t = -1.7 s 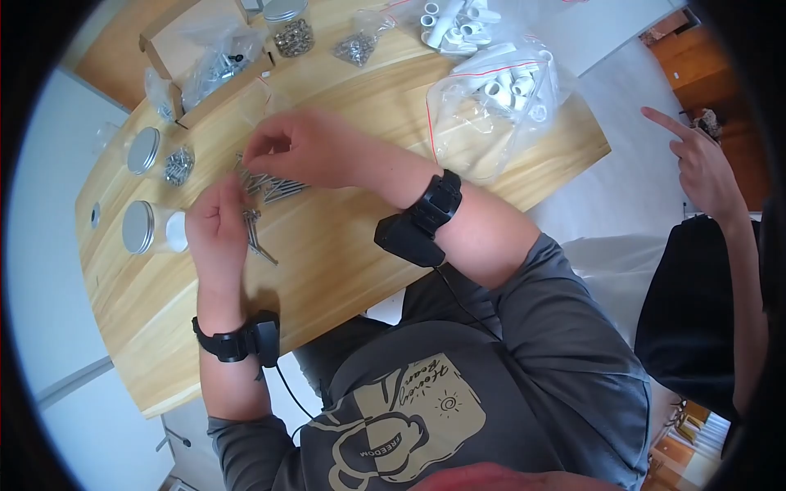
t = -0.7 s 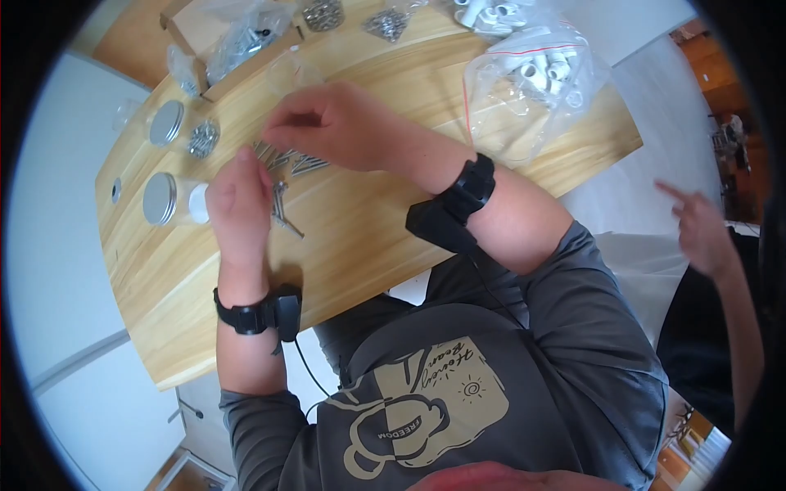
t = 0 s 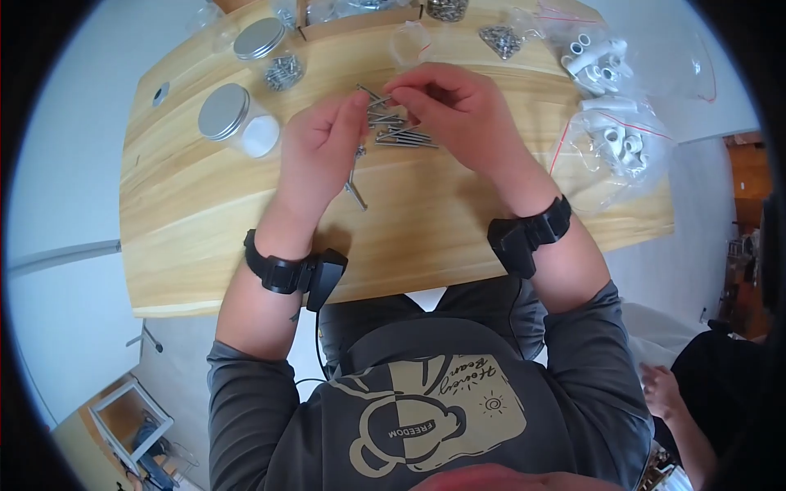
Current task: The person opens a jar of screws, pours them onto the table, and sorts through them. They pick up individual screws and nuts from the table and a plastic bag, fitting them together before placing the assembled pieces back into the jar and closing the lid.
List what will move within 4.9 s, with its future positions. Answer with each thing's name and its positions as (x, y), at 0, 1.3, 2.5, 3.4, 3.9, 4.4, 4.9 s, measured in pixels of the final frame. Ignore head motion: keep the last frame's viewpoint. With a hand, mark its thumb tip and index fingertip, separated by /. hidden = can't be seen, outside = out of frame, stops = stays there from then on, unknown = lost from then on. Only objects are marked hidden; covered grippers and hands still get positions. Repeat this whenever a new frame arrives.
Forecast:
long silver screw: (370, 93) (379, 98) (404, 127) (395, 154) stops
long silver screw: hidden hidden hidden (380, 119) (388, 117) (393, 113) (395, 109)
left hand: (359, 93)/(362, 134) (359, 88)/(360, 134) (390, 119)/(366, 147) (375, 127)/(364, 118) (393, 181)/(384, 163) (397, 179)/(393, 170) (392, 149)/(391, 136)
right hand: (395, 103)/(387, 92) (394, 82)/(389, 80) (439, 37)/(431, 25) (401, 120)/(392, 111) (405, 117)/(400, 113) (411, 114)/(404, 112) (409, 105)/(408, 96)

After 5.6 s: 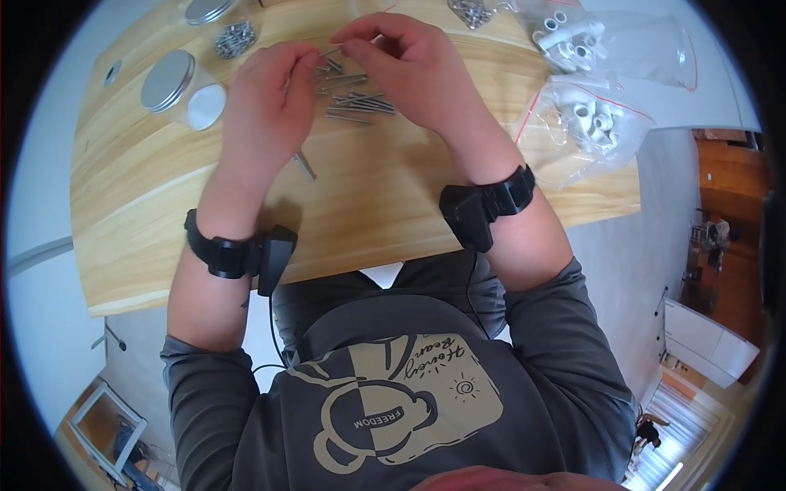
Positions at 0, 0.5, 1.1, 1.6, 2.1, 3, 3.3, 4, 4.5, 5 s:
left hand: (312, 62)/(317, 57) (308, 59)/(310, 71) (308, 56)/(308, 73) (302, 48)/(300, 79) (303, 48)/(301, 79) (326, 71)/(318, 76) (346, 115)/(342, 109) (346, 124)/(343, 113) (338, 100)/(336, 92) (328, 95)/(328, 77)
right hand: (351, 50)/(344, 47) (345, 43)/(336, 41) (339, 51)/(329, 47) (336, 55)/(329, 50) (341, 45)/(330, 47) outside (379, 4)/outside (366, 65)/(362, 51) (372, 84)/(372, 76) (360, 86)/(362, 79)

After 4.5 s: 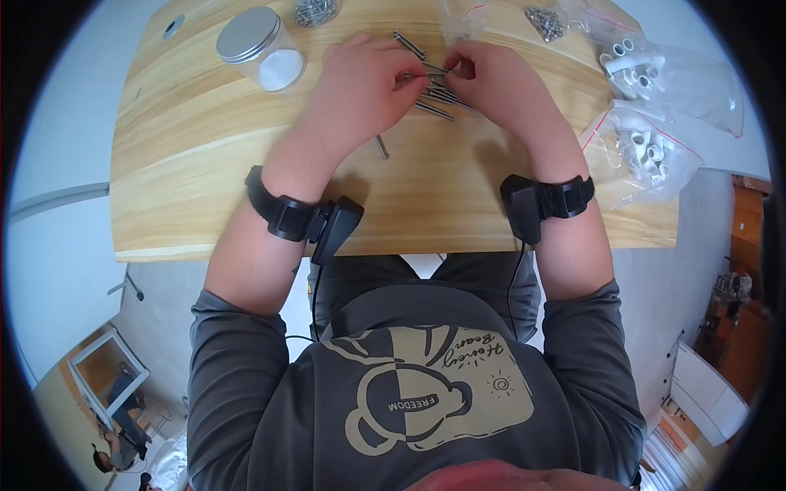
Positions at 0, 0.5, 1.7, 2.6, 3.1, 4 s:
long silver screw: (426, 75) (418, 72) (426, 36) (435, 26) stops
left hand: (422, 85)/(420, 78) (411, 79)/(412, 62) (416, 47)/(410, 37) (410, 41)/(412, 34) stops
right hand: (453, 76)/(453, 69) (444, 76)/(445, 70) (451, 40)/(440, 33) (457, 35)/(444, 15) (461, 28)/(451, 13) (458, 28)/(444, 17)

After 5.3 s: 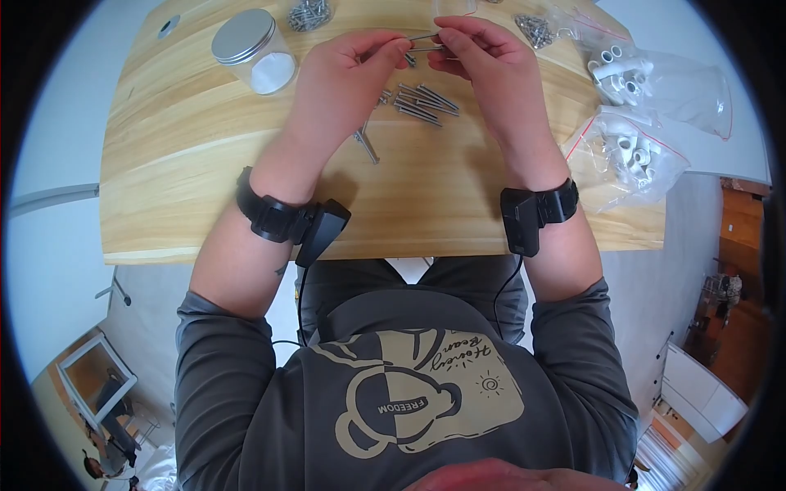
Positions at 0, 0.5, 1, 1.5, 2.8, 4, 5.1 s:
right hand: (450, 33)/(439, 22) (450, 36)/(440, 27) (452, 35)/(443, 26) (451, 34)/(437, 24) (445, 36)/(438, 27) (440, 37)/(435, 28) (461, 34)/(455, 18)

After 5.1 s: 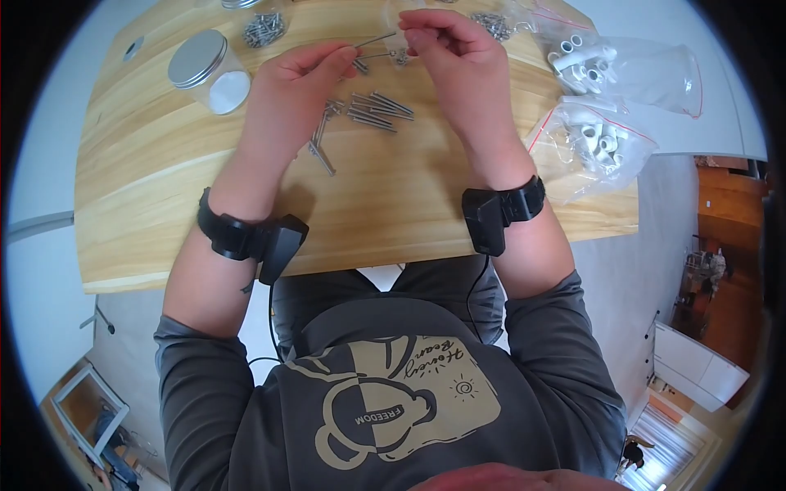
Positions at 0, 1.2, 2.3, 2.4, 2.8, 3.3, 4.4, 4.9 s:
long silver screw: (373, 41) (362, 34) (357, 31) (357, 30) (358, 28) (360, 29) (353, 26) (353, 27)
left hand: (350, 56)/(355, 50) (341, 50)/(346, 45) (337, 47)/(339, 40) stops
right hand: (409, 37)/(402, 21) (383, 51)/(378, 45) (382, 55)/(377, 44) (381, 57)/(376, 45) (378, 52)/(380, 38) (384, 52)/(379, 38) (382, 49)/(376, 45) (391, 48)/(382, 37)

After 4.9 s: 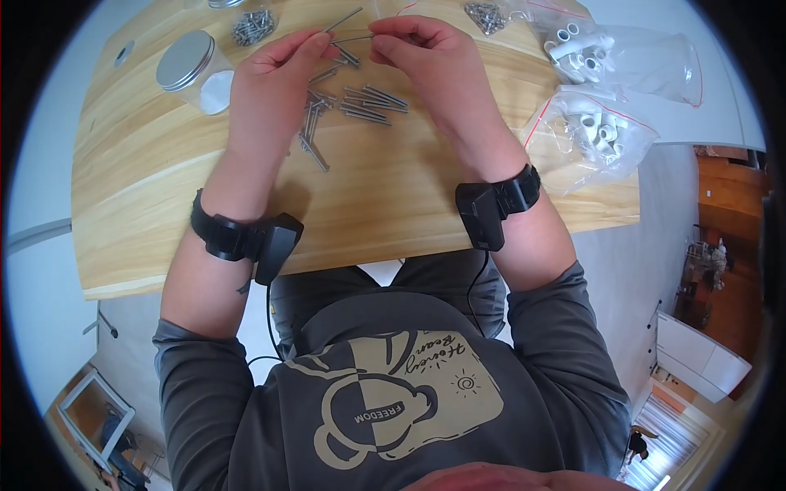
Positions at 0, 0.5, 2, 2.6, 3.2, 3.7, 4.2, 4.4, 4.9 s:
long silver screw: (343, 20) (382, 79) hidden hidden hidden hidden hidden hidden hidden
silver screw: hidden hidden (324, 66) (320, 36) (332, 51) (346, 45) (347, 47) (344, 50) (342, 44)
left hand: (321, 38)/(333, 34) (355, 79)/(359, 69) (319, 72)/(314, 58) (329, 46)/(329, 40) (346, 50)/(346, 49) (328, 32)/(326, 76) (328, 36)/(326, 75) (331, 36)/(328, 74) (325, 34)/(324, 71)
right hand: (382, 39)/(374, 29) outside (368, 75)/(367, 69) (360, 61)/(360, 51) (363, 49)/(353, 45) (366, 45)/(353, 47) (354, 51)/(341, 46) (354, 48)/(342, 47) (360, 48)/(352, 43)

